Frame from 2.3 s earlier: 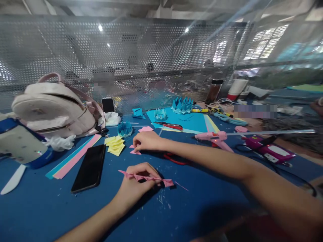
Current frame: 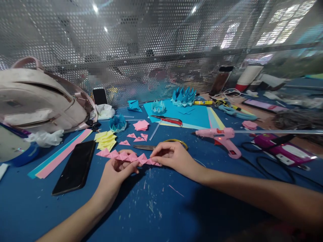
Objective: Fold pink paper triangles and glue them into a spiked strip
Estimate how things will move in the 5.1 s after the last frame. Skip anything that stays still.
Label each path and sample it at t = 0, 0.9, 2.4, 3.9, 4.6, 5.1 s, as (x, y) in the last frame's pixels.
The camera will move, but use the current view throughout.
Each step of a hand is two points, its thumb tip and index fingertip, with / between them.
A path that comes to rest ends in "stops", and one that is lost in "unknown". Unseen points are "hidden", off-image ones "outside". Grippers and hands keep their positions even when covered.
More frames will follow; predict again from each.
pink spiked paper strip: (125, 157) (124, 157) (126, 158) (131, 158) (131, 162) (127, 163)
folded pink paper triangle: (153, 162) (150, 166) (154, 172) (152, 174) (152, 178) (152, 179)
left hand: (140, 160)/(135, 158) (142, 157)/(137, 165) (145, 168)/(140, 162) (146, 166)/(141, 170) (151, 179)/(142, 177) (150, 179)/(143, 175)
right hand: (150, 160)/(152, 159) (147, 164)/(149, 162) (147, 171)/(151, 165) (147, 173)/(153, 164) (148, 179)/(154, 168) (147, 182)/(153, 170)

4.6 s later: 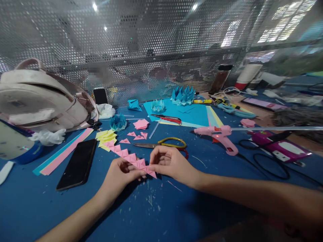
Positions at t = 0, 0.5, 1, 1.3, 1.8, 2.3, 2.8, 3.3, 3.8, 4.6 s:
pink spiked paper strip: (131, 159) (128, 160) (126, 158) (122, 159) (128, 157) (137, 181) (147, 179) (146, 181) stops
folded pink paper triangle: (151, 172) (150, 173) (151, 172) (150, 172) (151, 170) (159, 180) (158, 181) (157, 185) stops
left hand: (150, 174)/(142, 172) (149, 174)/(143, 171) (140, 158)/(133, 183) (142, 157)/(133, 181) (137, 154)/(135, 161) (134, 169)/(136, 170) (140, 190)/(149, 186) (146, 186)/(148, 188) stops
right hand: (147, 174)/(153, 164) (146, 177)/(152, 165) (146, 174)/(152, 164) (146, 173)/(152, 165) (146, 170)/(152, 163) (156, 178)/(151, 170) (157, 178)/(151, 176) (158, 181)/(152, 174) (158, 182)/(155, 178) (159, 183)/(164, 185)

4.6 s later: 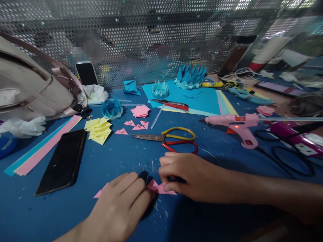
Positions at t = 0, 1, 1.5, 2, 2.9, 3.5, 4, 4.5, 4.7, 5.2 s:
pink spiked paper strip: (152, 186) (153, 185) (132, 188) (133, 188) (155, 191) stops
left hand: (149, 193)/(152, 195) (158, 198)/(160, 192) (161, 212)/(161, 192) (166, 218)/(163, 192) (159, 225)/(164, 201) (156, 224)/(163, 203) (158, 223)/(163, 201) (158, 226)/(164, 203) stops
right hand: (166, 185)/(174, 188) (165, 191)/(164, 193) (167, 189)/(164, 191) (167, 189)/(165, 190) (189, 106)/(184, 110) (197, 104)/(194, 107) (188, 115)/(189, 111) (193, 117)/(190, 118) (195, 115)/(190, 116) (189, 113)/(186, 114)

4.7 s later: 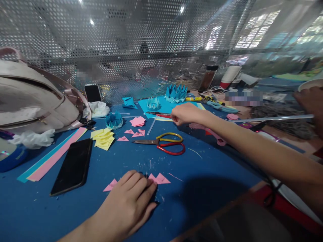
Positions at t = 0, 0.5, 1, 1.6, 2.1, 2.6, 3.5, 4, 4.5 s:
left hand: (156, 201)/(160, 185) (156, 200)/(159, 185) (156, 200)/(160, 185) (156, 200)/(159, 185) (155, 199)/(159, 186) (156, 198)/(159, 186) (156, 199)/(160, 187) (156, 198)/(160, 185) (157, 191)/(162, 182)
right hand: (180, 123)/(177, 123) (176, 121)/(174, 122) (168, 119)/(166, 120) (169, 122)/(167, 122) (188, 125)/(187, 127) (195, 133)/(197, 135) (172, 137)/(171, 139) (208, 134)/(205, 139) unknown

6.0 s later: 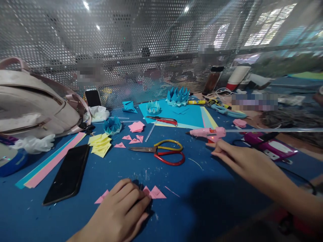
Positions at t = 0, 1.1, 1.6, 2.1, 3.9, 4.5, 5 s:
pink spiked paper strip: (146, 190) (146, 191) (146, 191) (146, 192) (145, 192) (145, 192) (142, 195)
left hand: (145, 210)/(154, 198) (146, 211)/(155, 198) (146, 212)/(154, 199) (147, 212)/(154, 198) (148, 215)/(154, 201) (146, 212)/(155, 199) (146, 194)/(142, 190)
right hand: (217, 152)/(213, 152) (215, 151)/(208, 154) (207, 150)/(207, 155) (206, 147)/(202, 150) unknown

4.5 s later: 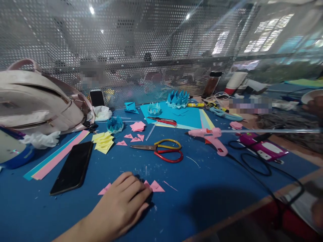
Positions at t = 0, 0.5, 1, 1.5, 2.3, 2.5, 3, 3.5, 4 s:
pink spiked paper strip: (146, 184) (142, 187) (144, 180) (135, 149) (133, 160) (131, 166) (131, 160) (129, 164) (127, 162)
folded pink paper triangle: (156, 187) (156, 188) (155, 178) (159, 161) (160, 168) (160, 168) (159, 165) (156, 163) (153, 164)
left hand: (147, 201)/(155, 190) (147, 186)/(143, 184) (149, 180)/(145, 181) (156, 206)/(143, 206) (154, 166)/(148, 164) (157, 164)/(152, 166) (154, 160)/(148, 164) (150, 162)/(147, 167) (146, 159)/(144, 164)

